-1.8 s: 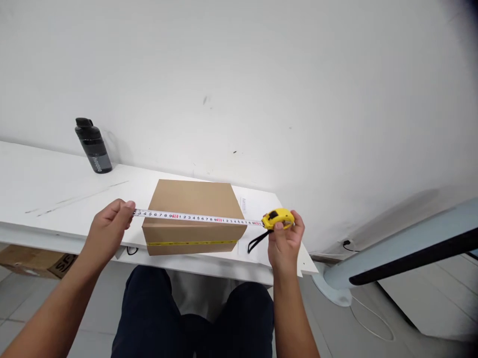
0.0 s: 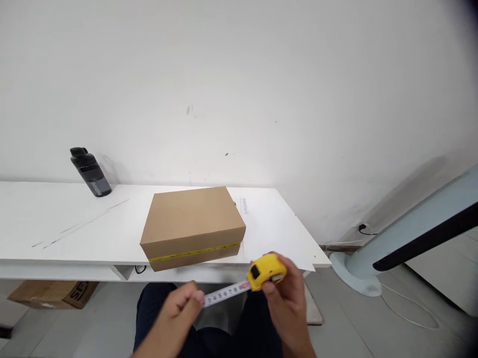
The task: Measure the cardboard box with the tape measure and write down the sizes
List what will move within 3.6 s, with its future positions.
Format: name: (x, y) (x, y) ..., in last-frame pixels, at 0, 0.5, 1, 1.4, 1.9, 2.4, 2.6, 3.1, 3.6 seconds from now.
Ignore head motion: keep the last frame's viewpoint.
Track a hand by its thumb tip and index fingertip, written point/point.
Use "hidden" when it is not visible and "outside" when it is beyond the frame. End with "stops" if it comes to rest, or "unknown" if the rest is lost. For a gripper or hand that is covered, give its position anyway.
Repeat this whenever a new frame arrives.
brown cardboard box with yellow tape: (193, 227) (191, 225) (174, 216) (190, 227) stops
yellow tape measure: (267, 271) (264, 266) (250, 266) (237, 266) (211, 275) (251, 224) (246, 224) (246, 224) (278, 265)
left hand: (200, 291)/(185, 314) (243, 267)/(243, 245) (211, 239)/(203, 224) (176, 262)/(190, 245) (186, 277)/(185, 301) (148, 245)/(141, 265) (154, 242)/(148, 263) (156, 244)/(147, 265) unknown
right hand: (268, 279)/(280, 258) (263, 268)/(269, 246) unknown

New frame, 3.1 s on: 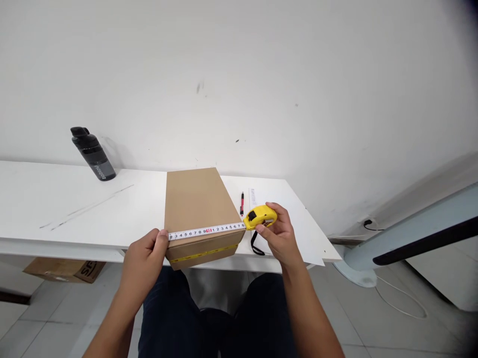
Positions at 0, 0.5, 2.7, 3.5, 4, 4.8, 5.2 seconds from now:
brown cardboard box with yellow tape: (200, 216) (200, 216) (189, 202) (175, 207) (178, 201) (199, 210) (207, 207)
yellow tape measure: (260, 217) (299, 263) (190, 299) (248, 230) (253, 228) (230, 207) (253, 219)
right hand: (257, 225)/(264, 206) (286, 272)/(297, 240) (188, 307)/(176, 282) (249, 235)/(249, 216) (254, 237)/(255, 215) (227, 211)/(230, 192) (244, 228)/(255, 201)

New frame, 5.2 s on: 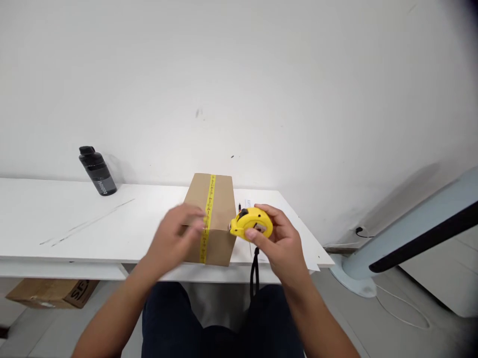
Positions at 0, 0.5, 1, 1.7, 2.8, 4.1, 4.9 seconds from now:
yellow tape measure: (251, 224) (240, 227) (258, 214) (258, 224) (253, 277) (228, 219) (237, 218)
red and black pen: (240, 209) (240, 209) (240, 209) (240, 209) (240, 209) (243, 212) (259, 206)
left hand: (204, 220)/(204, 215) (201, 241)/(198, 226) (166, 209)/(171, 203) (182, 229)/(186, 214) (235, 301)/(237, 279) (233, 223)/(234, 217) (244, 225)/(245, 221)
right hand: (244, 231)/(252, 209) (236, 232)/(240, 209) (255, 220)/(259, 201) (254, 231)/(256, 210) (249, 289)/(250, 261) (241, 206)/(238, 203) (250, 207)/(252, 215)

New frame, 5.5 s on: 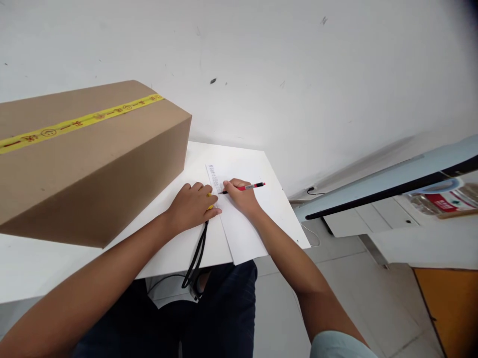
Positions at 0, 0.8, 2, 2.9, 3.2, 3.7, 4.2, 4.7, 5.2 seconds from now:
brown cardboard box with yellow tape: (93, 159) (93, 159) (93, 159) (93, 159) (100, 175) (110, 162) (42, 204) (34, 219) (91, 207)
yellow tape measure: (208, 203) (209, 202) (208, 202) (194, 217) (194, 217) (194, 217) (194, 217) (191, 210) (208, 218)
red and black pen: (243, 188) (244, 188) (246, 187) (246, 204) (220, 205) (246, 239) stops
left hand: (217, 210)/(212, 203) (214, 207)/(211, 203) (213, 207)/(211, 204) (94, 306)/(17, 306) (52, 238)/outside outside/(5, 171) (47, 265)/(33, 220) outside outside
right hand: (224, 182)/(225, 193) (227, 181)/(229, 192) (228, 182)/(233, 192) (224, 183)/(217, 186) (222, 191)/(212, 183) (155, 192)/(154, 174) (89, 279)/(92, 271) (185, 213)/(199, 194) (198, 210)/(210, 201)

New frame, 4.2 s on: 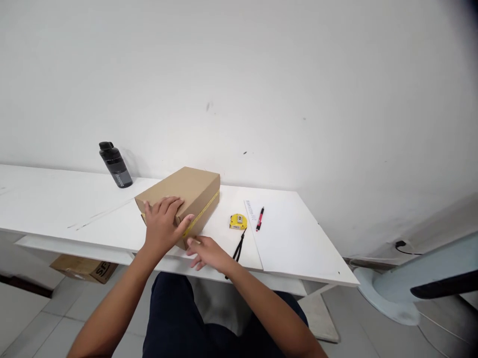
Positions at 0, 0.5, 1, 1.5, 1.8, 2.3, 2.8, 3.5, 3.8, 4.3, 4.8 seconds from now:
brown cardboard box with yellow tape: (180, 204) (178, 208) (195, 207) (204, 209) stops
yellow tape measure: (238, 222) (236, 222) (245, 219) (244, 250) (229, 252) (239, 221) (263, 208) (263, 207) (263, 207) (254, 247) (274, 242)
left hand: (190, 214)/(185, 203) (152, 227)/(159, 209) (155, 214)/(157, 220) (236, 270)/(241, 236) (218, 270)/(219, 229) (157, 213)/(165, 205) (156, 219)/(163, 213) (157, 217)/(166, 203) (160, 217)/(165, 206) (204, 251)/(212, 250) (252, 220)/(246, 197)
right hand: (191, 236)/(187, 240) (233, 225)/(243, 216) (240, 217)/(248, 215) (266, 233)/(244, 228) (254, 234)/(230, 231) (237, 218)/(248, 195) (263, 210)/(268, 195) (263, 209)/(267, 195) (262, 209)/(266, 195) (255, 250)/(261, 233) (275, 243)/(282, 234)

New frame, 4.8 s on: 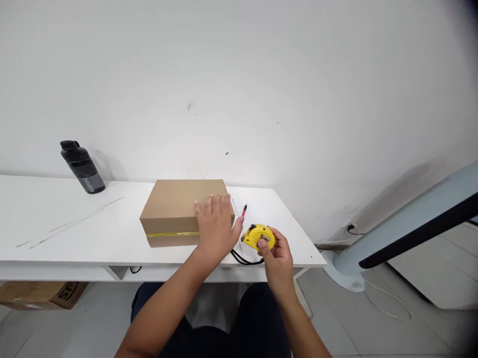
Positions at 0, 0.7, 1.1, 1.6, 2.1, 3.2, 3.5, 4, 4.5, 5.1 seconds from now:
brown cardboard box with yellow tape: (187, 211) (200, 224) (196, 217) (196, 217) (196, 217) (196, 217) (196, 217) (196, 216) (185, 217) (198, 213)
yellow tape measure: (259, 237) (279, 228) (224, 256) (253, 223) (250, 223) (247, 220) (246, 241) (264, 243) (277, 246) (218, 268)
left hand: (238, 218)/(231, 196) (175, 251)/(200, 235) (202, 272)/(211, 257) (151, 228)/(152, 226) (152, 236)/(160, 230) (160, 243)/(164, 230) (185, 255)/(195, 254) (230, 245)/(230, 224) (187, 239)/(179, 215) (179, 255)/(172, 224)
right hand: (260, 238)/(265, 229) (285, 228)/(285, 223) (228, 256)/(232, 240) (257, 221)/(259, 211) (253, 226)/(253, 211) (252, 223)/(252, 208) (251, 245)/(250, 226) (268, 249)/(271, 231) (286, 247)/(283, 235) (220, 261)/(222, 237)

